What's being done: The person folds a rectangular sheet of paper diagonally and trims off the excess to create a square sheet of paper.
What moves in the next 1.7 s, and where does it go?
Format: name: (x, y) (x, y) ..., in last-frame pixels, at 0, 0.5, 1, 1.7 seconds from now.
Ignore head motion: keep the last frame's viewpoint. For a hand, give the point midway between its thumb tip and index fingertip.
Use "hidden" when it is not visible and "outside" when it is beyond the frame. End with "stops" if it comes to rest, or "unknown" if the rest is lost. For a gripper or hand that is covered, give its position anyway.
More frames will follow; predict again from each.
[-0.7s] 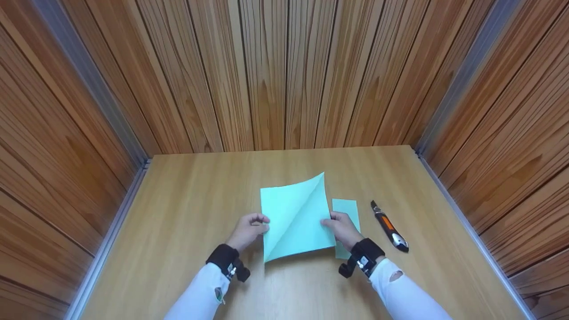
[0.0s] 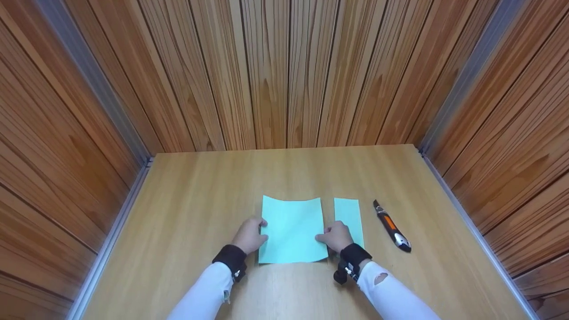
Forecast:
left hand: (272, 231) (294, 235) (296, 238) (287, 243)
right hand: (326, 239) (326, 240) (313, 233) (302, 227)

